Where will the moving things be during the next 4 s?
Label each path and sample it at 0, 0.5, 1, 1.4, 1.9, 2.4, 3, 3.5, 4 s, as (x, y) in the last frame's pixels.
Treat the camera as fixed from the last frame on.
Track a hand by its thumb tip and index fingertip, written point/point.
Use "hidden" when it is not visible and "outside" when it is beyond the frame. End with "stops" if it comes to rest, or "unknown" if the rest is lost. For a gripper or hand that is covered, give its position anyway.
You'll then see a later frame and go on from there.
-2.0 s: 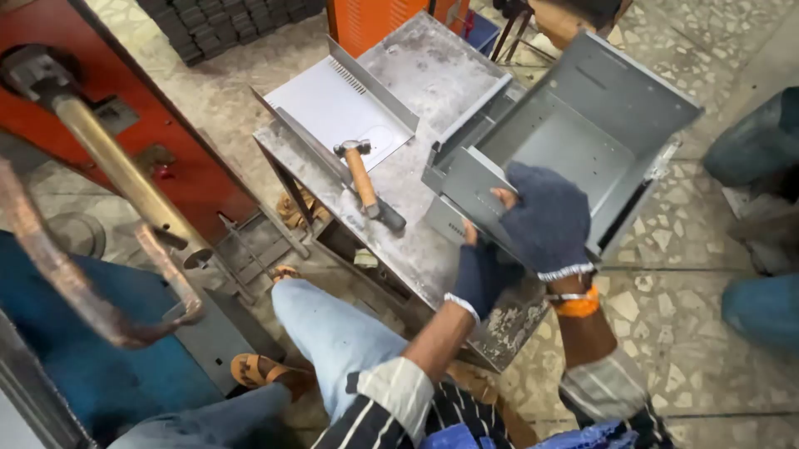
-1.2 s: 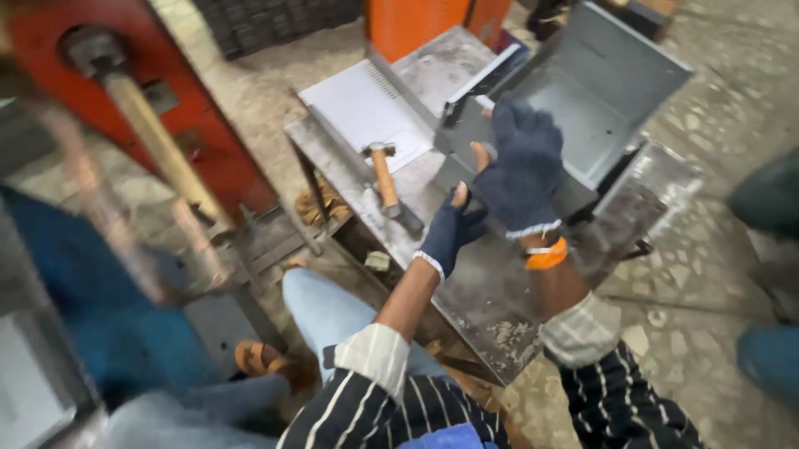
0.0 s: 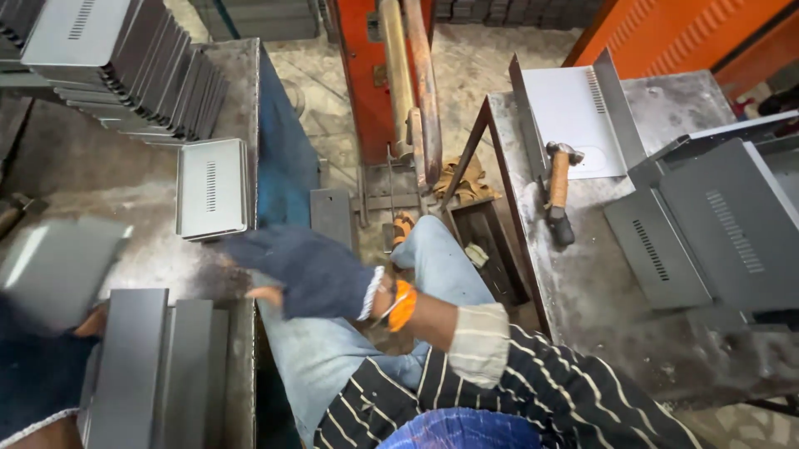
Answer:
large grey folded panel with holes: (50, 293) (116, 227) (498, 73) (589, 149) (475, 141) (484, 141) (483, 138) (476, 142) (465, 131)
small grey vented end plate: (211, 187) (211, 187) (211, 187) (211, 187) (211, 187) (205, 175) (279, 187) (365, 208) (357, 184)
left hand: (102, 312)/(51, 295) (259, 228)/(252, 206) (489, 189)/(479, 184) (502, 215)/(501, 212) (401, 219)/(417, 215) (245, 178)/(216, 162) (315, 209)/(334, 205) (359, 220)/(396, 231) (377, 210)/(392, 197)
right hand: (253, 296)/(225, 248) (266, 249)/(235, 172) (502, 182)/(532, 150) (515, 226)/(505, 211) (462, 228)/(450, 220) (459, 232)/(456, 219) (451, 248)/(453, 220) (458, 254)/(451, 220) (455, 232)/(452, 205)

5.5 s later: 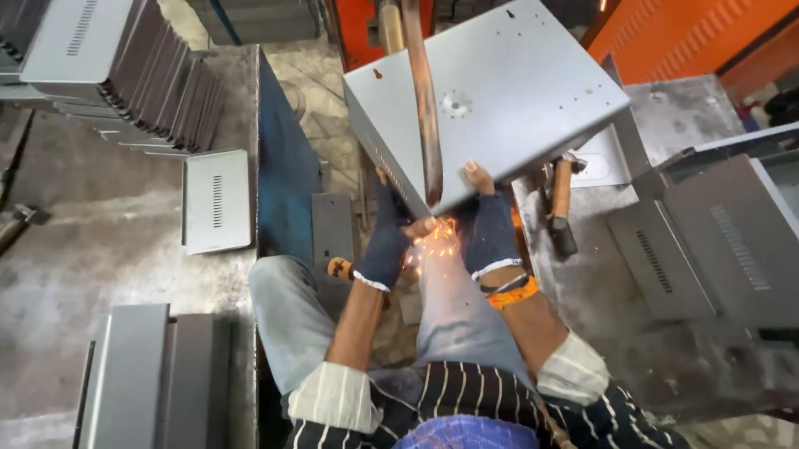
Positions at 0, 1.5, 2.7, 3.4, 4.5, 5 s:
large grey folded panel with holes: (484, 102) (472, 114) (470, 116) (403, 118) (464, 199) (523, 163)
small grey vented end plate: (381, 156) (468, 227) (476, 226) (401, 229) (396, 224) (414, 207)
left hand: (428, 235)/(378, 173) (380, 213)/(387, 193) (387, 222)/(371, 191) (321, 230)/(319, 211) (377, 195)/(342, 177) (418, 212)/(397, 159)
right hand: (466, 174)/(457, 171) (546, 165)/(525, 159) (544, 150)/(511, 148) (471, 168)/(453, 162) (493, 180)/(510, 146) (452, 139)/(473, 160)

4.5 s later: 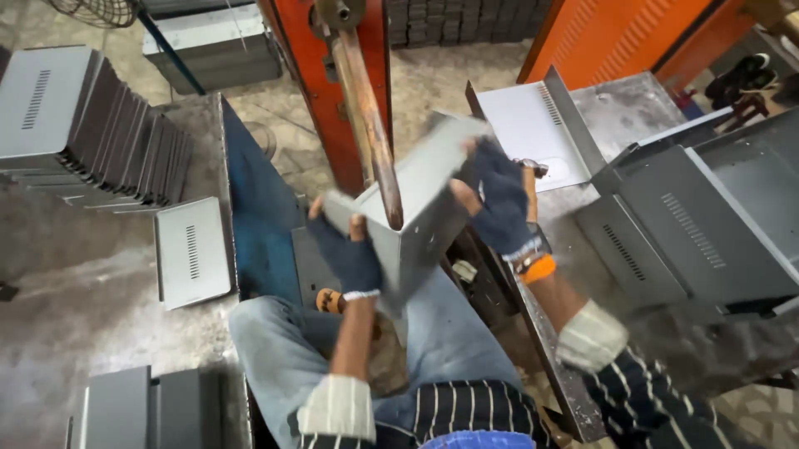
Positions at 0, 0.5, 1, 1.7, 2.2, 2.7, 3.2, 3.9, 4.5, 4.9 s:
large grey folded panel with holes: (431, 206) (474, 164) (472, 150) (473, 156) (467, 169) (462, 260) (302, 270) (274, 199) (259, 191) (261, 190)
small grey vented end plate: (362, 237) (377, 220) (382, 223) (380, 219) (380, 236) (360, 290) (425, 247) (411, 204) (410, 199) (409, 186)
left hand: (348, 214)/(314, 203) (388, 224)/(362, 178) (395, 232)/(370, 187) (388, 225)/(360, 186) (342, 212)/(360, 187) (306, 267)/(332, 250) (368, 212)/(348, 232) (346, 175)/(332, 189) (347, 176)/(334, 187) (349, 167)/(337, 172)
right hand: (453, 184)/(464, 151) (410, 153)/(434, 168) (414, 157)/(439, 174) (408, 154)/(431, 164) (410, 162)/(427, 163) (429, 197)/(447, 226) (453, 223)/(447, 191) (397, 236)/(414, 169) (398, 232)/(408, 181) (407, 191)/(406, 163)

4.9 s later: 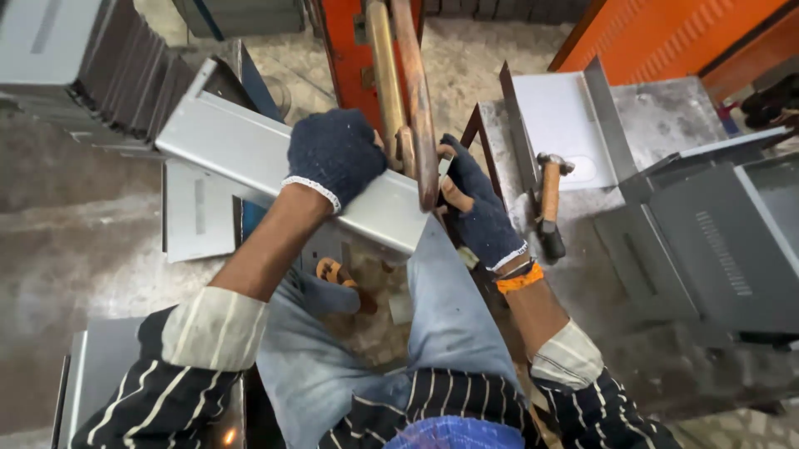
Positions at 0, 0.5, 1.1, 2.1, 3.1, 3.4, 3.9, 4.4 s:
large grey folded panel with holes: (287, 168) (298, 161) (299, 251) outside outside stops
small grey vented end plate: (441, 175) (441, 185) (447, 228) (706, 66) hidden hidden hidden hidden
large grey folded panel with holes: (106, 355) (106, 355) (106, 355) (106, 355) (106, 355) (109, 416) (45, 428) (362, 147)
left hand: (378, 144)/(364, 147) (386, 146)/(374, 143) (386, 187)/(374, 189) (763, 440)/outside (369, 279)/(378, 261) (169, 384)/(64, 406) (147, 436)/(56, 404) (357, 308)/(350, 287)
right hand: (439, 180)/(440, 147) (448, 176)/(445, 147) (445, 244)/(455, 177) outside (415, 306)/(396, 296) (314, 338)/(286, 310) (201, 425)/(106, 396) (444, 290)/(477, 243)

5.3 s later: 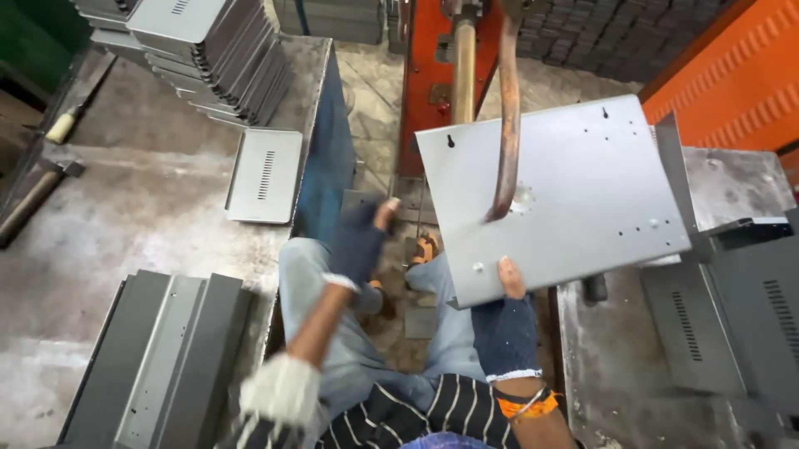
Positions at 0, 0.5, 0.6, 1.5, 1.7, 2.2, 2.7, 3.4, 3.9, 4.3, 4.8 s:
large grey folded panel with holes: (549, 197) (547, 192) (546, 193) (551, 195) (554, 199) (551, 197) (550, 195) (564, 173) (571, 134) (570, 126) (564, 126)
small grey vented end plate: (265, 175) (264, 175) (254, 153) (371, 246) (360, 231) (424, 243) (426, 232) (433, 205) (445, 163) (449, 150) (446, 149)
left hand: (388, 205)/(386, 219) (285, 202)/(269, 183) (264, 185)/(251, 169) (375, 251)/(396, 244) (398, 251)/(399, 247) (403, 239)/(427, 249) (413, 222)/(432, 219) (475, 291)/(419, 216) (479, 252)/(429, 180) (487, 236)/(437, 166) (482, 235)/(430, 165)
right hand: (510, 269)/(498, 257) (515, 264)/(501, 256) (517, 265)/(501, 257) (515, 275)/(506, 264) (513, 282)/(508, 268) (517, 271)/(506, 262) (505, 283)/(517, 259) (527, 240)/(517, 231) (532, 193)/(520, 187) (507, 220)/(524, 182) (531, 181)/(512, 175)

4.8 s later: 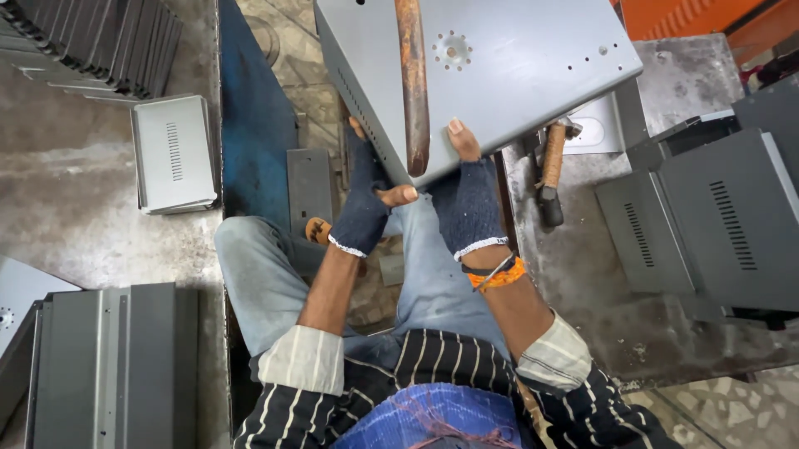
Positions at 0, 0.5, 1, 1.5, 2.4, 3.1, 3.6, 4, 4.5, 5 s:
large grey folded panel with holes: (477, 60) (471, 58) (479, 52) (484, 60) (465, 97) (490, 76) (492, 81) (482, 76) (480, 76) (494, 69)
small grey vented end plate: (353, 100) (350, 101) (357, 101) (360, 121) (444, 225) (466, 200) (455, 204) (463, 198) (464, 196) (481, 189)
left hand: (416, 195)/(349, 117) (418, 192)/(348, 113) (422, 188)/(353, 112) (422, 206)/(355, 124) (346, 198)/(349, 152) (374, 168)/(383, 148) (370, 161)/(381, 141) (371, 166)/(381, 142) (369, 169)/(377, 148) (389, 175)/(388, 146)
right hand: (458, 130)/(440, 121) (460, 132)/(447, 116) (464, 128)/(448, 116) (466, 146)/(458, 138) (544, 155)/(551, 119) (567, 142)/(545, 136) (560, 155)/(537, 145) (567, 138)/(548, 128) (565, 131)/(548, 122) (580, 120)/(546, 108)

